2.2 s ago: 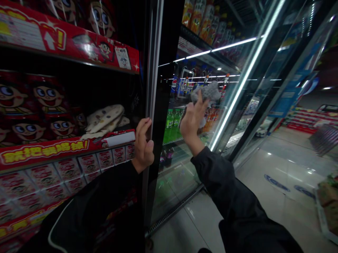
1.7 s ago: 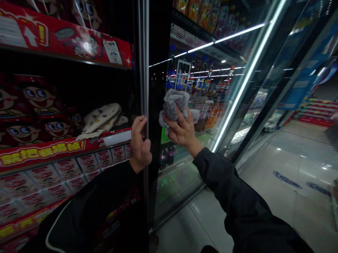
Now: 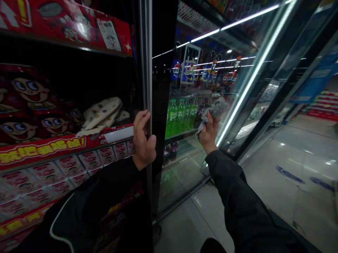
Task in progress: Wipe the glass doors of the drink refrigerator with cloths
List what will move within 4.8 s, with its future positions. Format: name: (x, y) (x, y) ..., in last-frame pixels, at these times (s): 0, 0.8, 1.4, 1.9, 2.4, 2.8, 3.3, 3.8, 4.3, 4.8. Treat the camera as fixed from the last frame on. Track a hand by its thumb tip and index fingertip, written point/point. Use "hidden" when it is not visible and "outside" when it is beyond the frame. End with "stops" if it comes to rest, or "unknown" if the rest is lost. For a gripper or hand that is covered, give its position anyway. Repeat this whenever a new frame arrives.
gray fluffy cloth: (215, 110) (183, 122) (208, 117) (214, 129) (171, 141) (213, 128) (204, 144) (168, 161) (159, 189) (158, 181)
left hand: (154, 140)/(148, 116) (151, 141)/(148, 116) (153, 141)/(149, 116) (153, 140)/(150, 116) (154, 143)/(150, 116) (156, 141)/(150, 116) (156, 140)/(150, 116) (157, 139)/(150, 116) (158, 142)/(154, 119) (160, 183)/(160, 167)
right hand: (202, 126)/(204, 115) (163, 141)/(170, 123) (195, 132)/(197, 119) (207, 126)/(212, 119) (157, 160)/(152, 149) (201, 137)/(205, 127) (198, 142)/(205, 137) (156, 180)/(154, 166) (168, 193)/(159, 186) (164, 177)/(162, 175)

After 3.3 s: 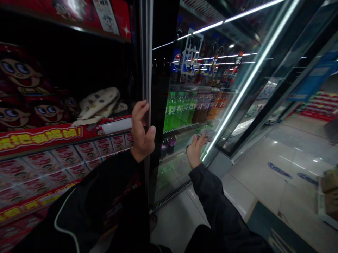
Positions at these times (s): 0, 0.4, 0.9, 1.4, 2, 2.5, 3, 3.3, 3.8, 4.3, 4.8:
gray fluffy cloth: (202, 138) (166, 154) (157, 179) (155, 171) (140, 167) (137, 166) (125, 138) (97, 88) (109, 102) (115, 109) (115, 109)
cream spotted cloth: (99, 105) (99, 105) (99, 105) (99, 105) (99, 105) (91, 109) (102, 92) outside (20, 104) hidden (155, 72)
left hand: (154, 131)/(149, 106) (155, 130)/(149, 106) (156, 132)/(153, 110) (157, 173)/(158, 158) (129, 136)/(140, 132) (124, 110)/(122, 103) (97, 89)/(104, 73) outside (9, 87)/outside unknown
right hand: (196, 136)/(203, 132) (153, 171)/(151, 159) (165, 183)/(156, 177) (161, 167)/(159, 165) (138, 173)/(143, 162) (141, 177)/(140, 163) (132, 158)/(121, 144) (112, 116)/(89, 93) unknown

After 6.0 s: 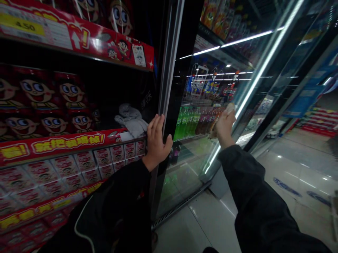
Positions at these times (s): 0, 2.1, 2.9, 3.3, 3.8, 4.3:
cream spotted cloth: hidden (190, 123) (216, 116) (173, 126) (215, 121) (203, 123)
left hand: (168, 135)/(163, 116) (164, 142)/(163, 118) stops

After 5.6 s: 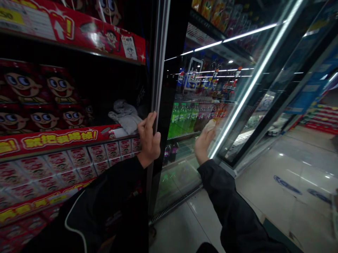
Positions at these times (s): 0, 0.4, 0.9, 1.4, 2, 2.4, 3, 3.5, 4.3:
cream spotted cloth: (210, 126) (168, 137) (189, 137) (211, 133) (171, 143) (197, 140) (185, 143) (171, 148) (197, 137)
right hand: (204, 130)/(213, 123) (159, 151)/(159, 134) (185, 145)/(185, 134) (207, 132)/(213, 123) (163, 154)/(161, 144) (192, 146)/(193, 137) unknown

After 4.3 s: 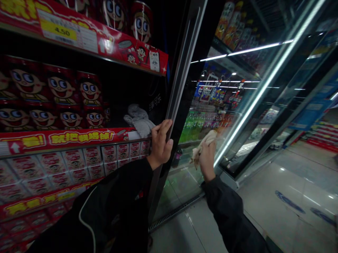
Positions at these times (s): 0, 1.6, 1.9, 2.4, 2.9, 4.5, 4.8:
cream spotted cloth: (205, 144) (187, 137) (179, 143) (214, 138) (208, 128) (206, 126) (185, 118)
right hand: (204, 143)/(210, 134) (182, 147)/(194, 132) (173, 155)/(175, 144) (211, 144)/(218, 134) (203, 130)/(213, 122) (197, 130)/(210, 119) (178, 132)/(182, 113)

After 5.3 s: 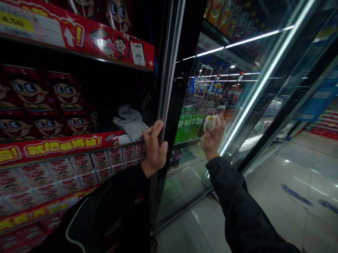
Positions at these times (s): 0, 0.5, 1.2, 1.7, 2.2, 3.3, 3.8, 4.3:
cream spotted cloth: (211, 124) (215, 122) (185, 122) (226, 128) hidden (229, 121) (179, 149) (147, 169)
right hand: (206, 130)/(212, 117) (216, 117)/(220, 110) (182, 133)/(184, 118) (223, 130)/(229, 124) unknown

